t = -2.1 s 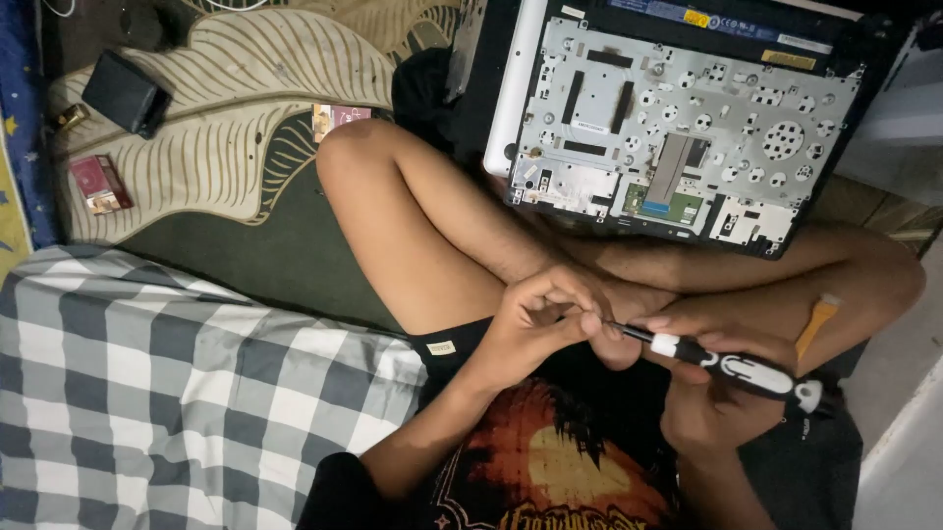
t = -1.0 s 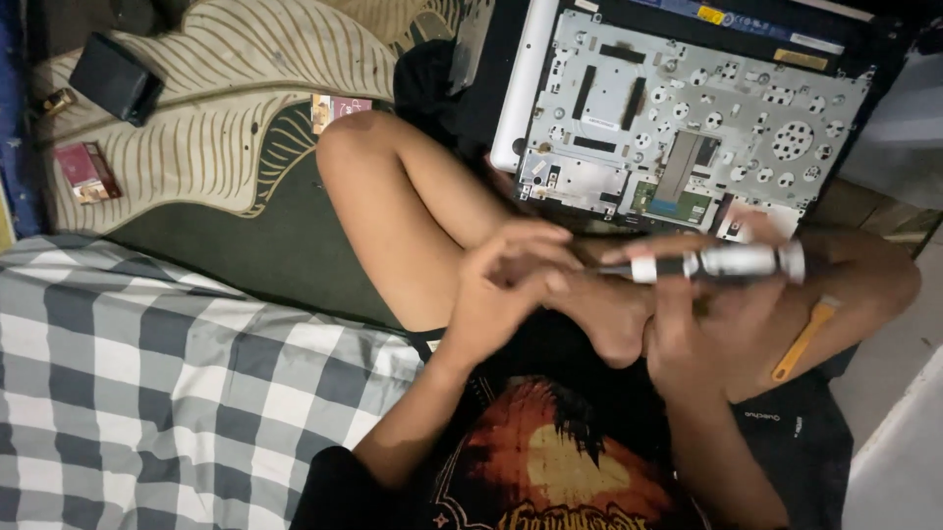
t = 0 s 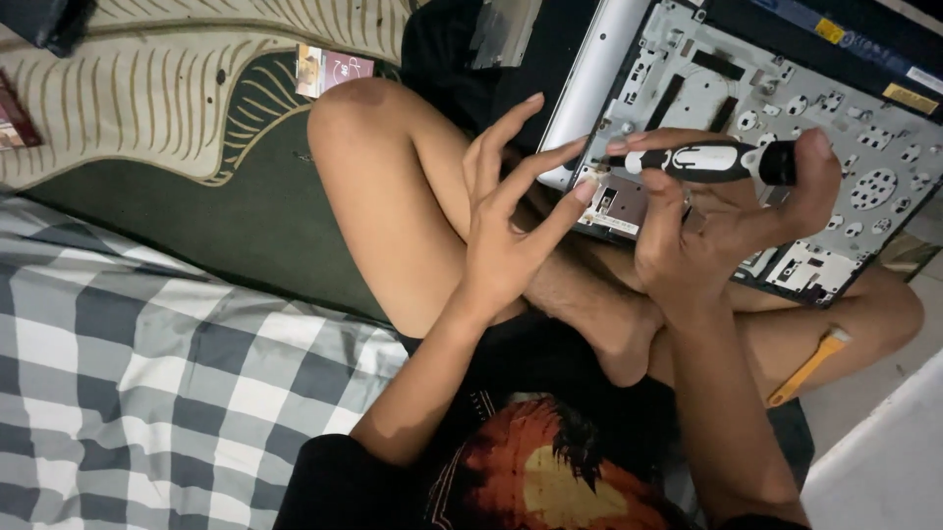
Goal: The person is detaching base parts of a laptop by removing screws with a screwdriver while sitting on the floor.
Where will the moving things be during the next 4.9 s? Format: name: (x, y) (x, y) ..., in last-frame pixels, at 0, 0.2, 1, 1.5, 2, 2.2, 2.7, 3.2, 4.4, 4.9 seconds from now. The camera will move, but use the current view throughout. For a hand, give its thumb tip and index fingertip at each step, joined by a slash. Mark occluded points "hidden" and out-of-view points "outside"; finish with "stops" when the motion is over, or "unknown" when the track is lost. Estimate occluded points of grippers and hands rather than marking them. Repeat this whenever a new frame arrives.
black and white screwdriver: (695, 160) (692, 163) (650, 191) (665, 183) (655, 179) (658, 178) (655, 172) (636, 162) (645, 165) (652, 200)
right hand: (686, 174)/(794, 152) (676, 170)/(799, 163) (606, 178)/(693, 187) (633, 178)/(734, 165) (609, 172)/(708, 172) (623, 173)/(710, 165) (620, 160)/(706, 164) (632, 170)/(682, 142) (631, 160)/(692, 146) (593, 184)/(696, 207)

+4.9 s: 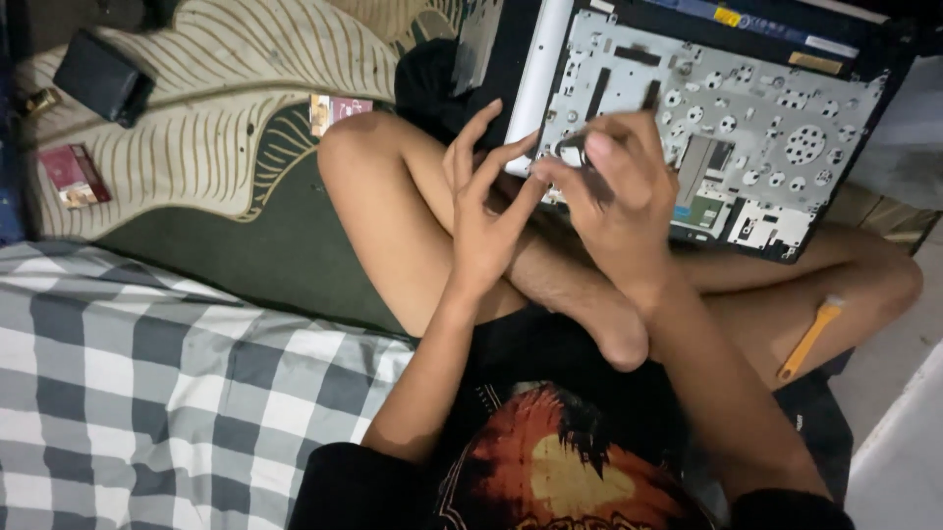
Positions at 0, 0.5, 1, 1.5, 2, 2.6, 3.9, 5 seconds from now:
black and white screwdriver: (578, 152) (591, 144) (659, 112) (762, 63) (810, 68) (921, 277) (852, 278) (842, 272)
grey ribbon cable with blue tip: (691, 177) (691, 177) (691, 177) (691, 177) (691, 177) (691, 177) (710, 166) (748, 137)
left hand: (541, 171)/(540, 137) (551, 177)/(540, 138) (546, 168)/(540, 135) (549, 164)/(542, 134) (551, 161)/(544, 134) (711, 202)/(750, 142) (732, 182)/(755, 154) (767, 145)/(784, 134)
right hand: (540, 155)/(593, 139) (551, 161)/(614, 107) (614, 128)/(745, 86) (711, 78)/(863, 32) (752, 87)/(923, 49) (870, 270)/outside (810, 278)/outside (804, 274)/(936, 259)

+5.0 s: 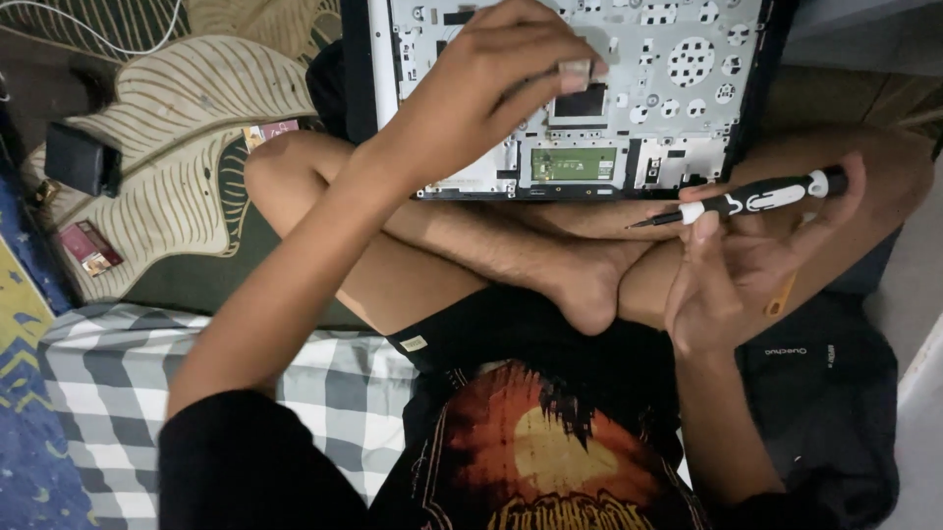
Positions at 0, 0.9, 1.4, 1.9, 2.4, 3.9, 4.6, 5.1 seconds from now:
black and white screwdriver: (748, 199) (750, 210) (778, 81) (851, 137) (831, 87) (703, 72) (695, 62) (700, 58)
grey ribbon cable with blue tip: (576, 78) (572, 55) (580, 51) (585, 61) (567, 122) stops
left hand: (579, 87)/(605, 67) (561, 41)/(567, 10) (555, 22)/(569, 0) (558, 7)/(574, 12) (570, 17)/(549, 44) (547, 3)/(530, 48) (549, 11)/(539, 42) outside/(512, 1)
right hand: (707, 209)/(853, 161) (700, 207)/(856, 189) (741, 95)/(841, 73) (804, 137)/outside (784, 83)/outside (660, 86)/(754, 65) (646, 72)/(750, 43) (678, 79)/(754, 27)

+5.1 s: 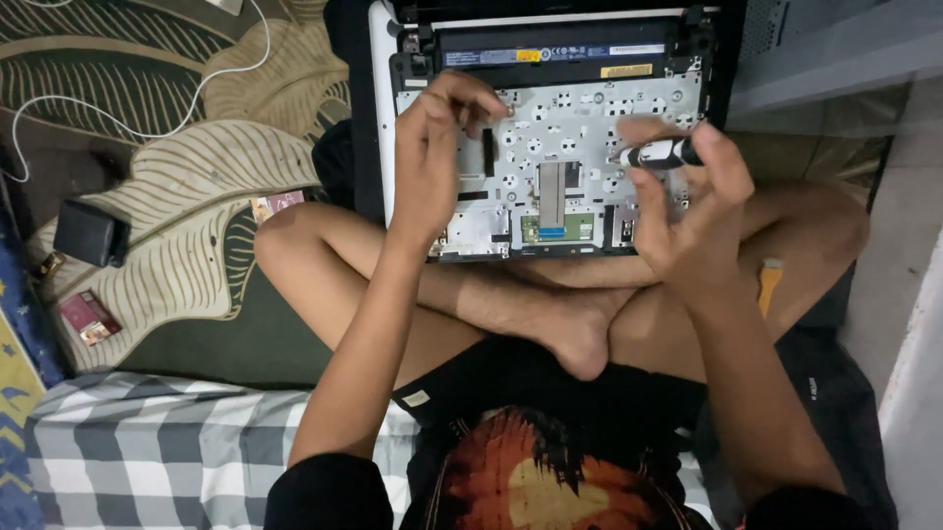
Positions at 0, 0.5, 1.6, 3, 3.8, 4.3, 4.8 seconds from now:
black and white screwdriver: (659, 153) (654, 153) outside outside (648, 150) (652, 153) (654, 157)
left hand: (438, 104)/(504, 112) (427, 102)/(501, 110) (486, 88)/(513, 115) (525, 115)/(526, 120) (558, 132)/(560, 118) (559, 137)/(561, 114) (558, 133)/(562, 123)
right hand: (643, 166)/(696, 135) (643, 167)/(694, 147) outside (934, 248)/outside (659, 153)/(638, 137) stops

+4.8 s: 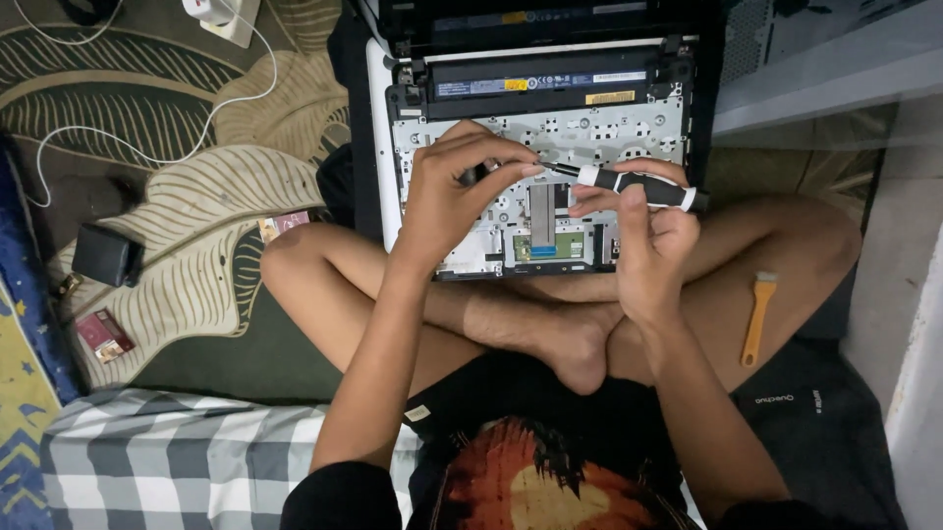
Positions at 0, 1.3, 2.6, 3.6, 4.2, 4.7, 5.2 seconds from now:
black and white screwdriver: (634, 185) (630, 197) (712, 87) (693, 100) (686, 103) (673, 105) (686, 106)
left hand: (540, 166)/(544, 157) (540, 174)/(550, 171) (543, 163)/(507, 117) stops
right hand: (636, 187)/(618, 165) (602, 191)/(605, 180) (701, 94)/(795, 70) (670, 124)/(762, 76) (648, 113)/(734, 91) (640, 110)/(713, 86) (663, 130)/(746, 82)

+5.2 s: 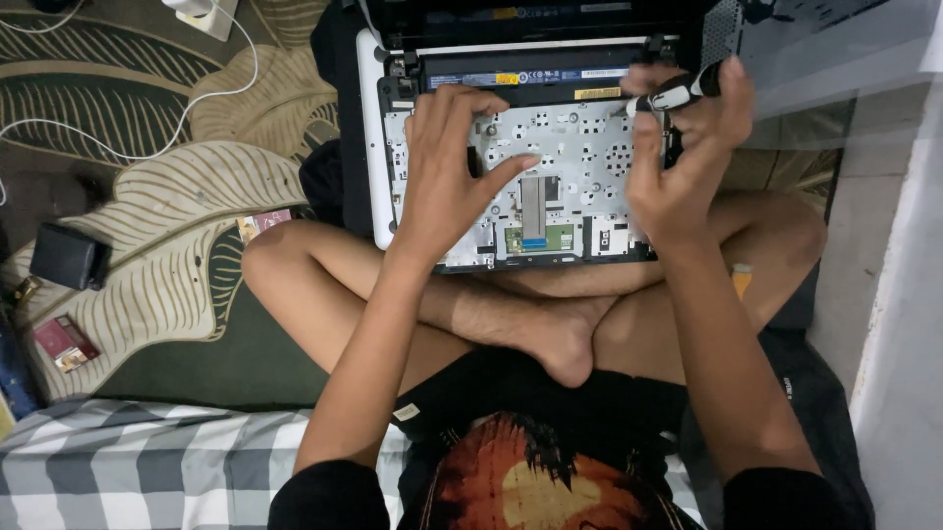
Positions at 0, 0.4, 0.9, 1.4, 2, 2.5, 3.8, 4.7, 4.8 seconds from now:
black and white screwdriver: (675, 94) (667, 95) (667, 93) (723, 209) outside outside (608, 101) stops
left hand: (539, 155)/(506, 110) (538, 156)/(505, 108) (539, 157)/(505, 112) (540, 157)/(508, 119) (544, 156)/(520, 123) (544, 156)/(522, 126) (521, 144)/(518, 133) stops
right hand: (652, 119)/(732, 70) (651, 107)/(713, 69) (648, 104)/(715, 71) (681, 174)/(720, 169) outside outside (597, 101)/(665, 57) (595, 108)/(665, 66) (593, 108)/(660, 67)

